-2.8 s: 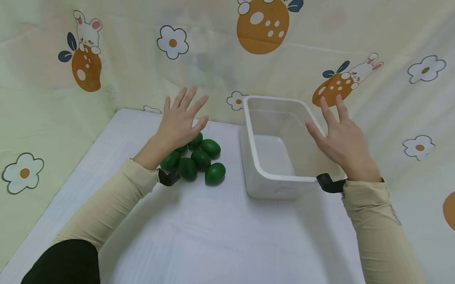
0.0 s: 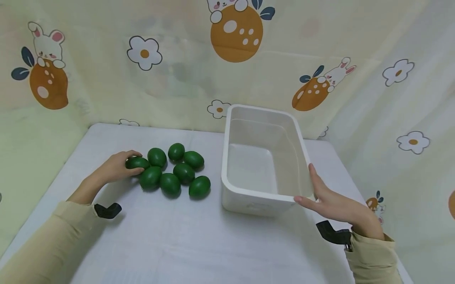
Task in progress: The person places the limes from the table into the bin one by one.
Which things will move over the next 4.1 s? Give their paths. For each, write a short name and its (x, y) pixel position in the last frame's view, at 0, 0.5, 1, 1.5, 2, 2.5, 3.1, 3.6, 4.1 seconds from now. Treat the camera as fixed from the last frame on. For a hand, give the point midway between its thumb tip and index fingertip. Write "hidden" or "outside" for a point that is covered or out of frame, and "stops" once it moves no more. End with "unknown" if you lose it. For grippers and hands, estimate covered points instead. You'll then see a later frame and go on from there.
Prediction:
green lime: (137, 164) (131, 160) (131, 153) (134, 149) (139, 146) (152, 142) (171, 138) (186, 138) (202, 137)
left hand: (153, 162) (147, 157) (147, 150) (149, 145) (155, 142) (166, 138) (185, 135) (200, 136) (216, 134)

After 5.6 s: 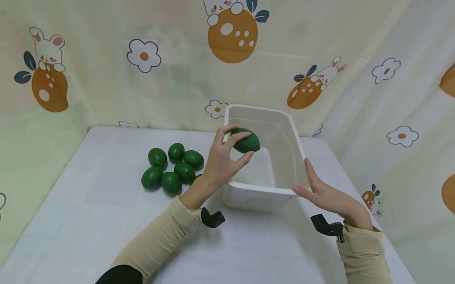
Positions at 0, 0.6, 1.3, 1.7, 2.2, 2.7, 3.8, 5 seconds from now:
green lime: (245, 141) (262, 185) stops
green lime: (176, 153) (176, 153) (176, 153) (176, 153) (176, 153) (176, 153) (177, 150) (173, 143)
left hand: (258, 144) (255, 143) (220, 123) (198, 120) (186, 129) (181, 136) (190, 149) (186, 141)

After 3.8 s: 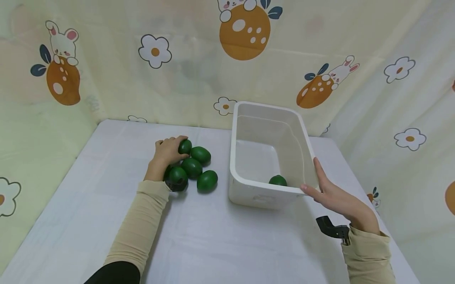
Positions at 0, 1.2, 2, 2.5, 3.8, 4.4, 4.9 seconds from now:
green lime: (185, 147) (181, 139) (180, 136) (183, 129) (194, 118) (212, 126) (234, 136)
left hand: (197, 146) (194, 138) (194, 134) (197, 129) (210, 118) (227, 126) (247, 138)

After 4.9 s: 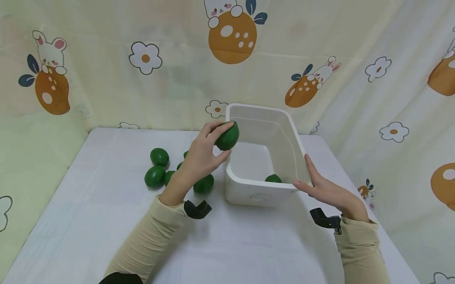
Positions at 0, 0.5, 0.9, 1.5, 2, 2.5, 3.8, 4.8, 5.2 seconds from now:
green lime: (227, 136) (245, 148) (250, 153) (242, 148) (239, 148) (234, 143) stops
white plastic bin: (264, 155) (264, 155) (264, 155) (253, 150) stops
left hand: (239, 138) (256, 150) (262, 155) (255, 149) (251, 149) (249, 147) (213, 139) (212, 159) (212, 156)
right hand: (306, 166) (306, 166) (305, 165) (292, 160) (289, 159) unknown

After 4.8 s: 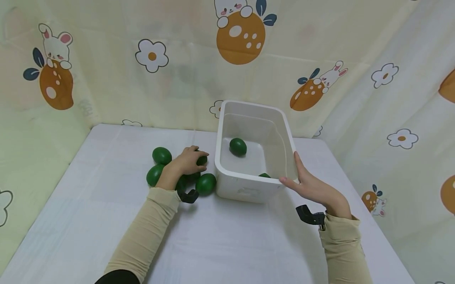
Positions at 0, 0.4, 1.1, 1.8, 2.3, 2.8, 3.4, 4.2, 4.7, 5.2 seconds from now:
green lime: (200, 160) (200, 158) (202, 156) (199, 142) (191, 124) (196, 123) (218, 133) (243, 151) (241, 152) hidden
left hand: (215, 160) (215, 157) (217, 157) (213, 144) (209, 127) (216, 126) (237, 137) (257, 159) (256, 161) (253, 158)

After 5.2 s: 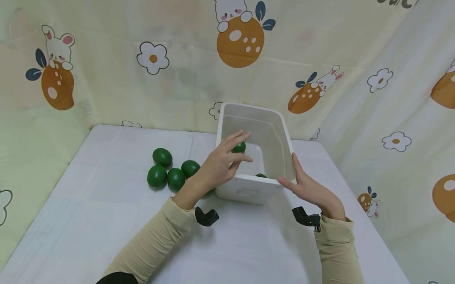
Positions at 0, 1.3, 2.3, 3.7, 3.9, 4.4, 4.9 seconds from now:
green lime: (162, 158) (162, 158) (162, 158) (133, 152) (137, 152) (136, 149) (134, 145)
green lime: (157, 177) (157, 177) (157, 177) (148, 163) (155, 162) stops
left hand: (252, 158) (169, 131) (165, 160) (148, 147) (151, 149) (150, 146) (150, 142)

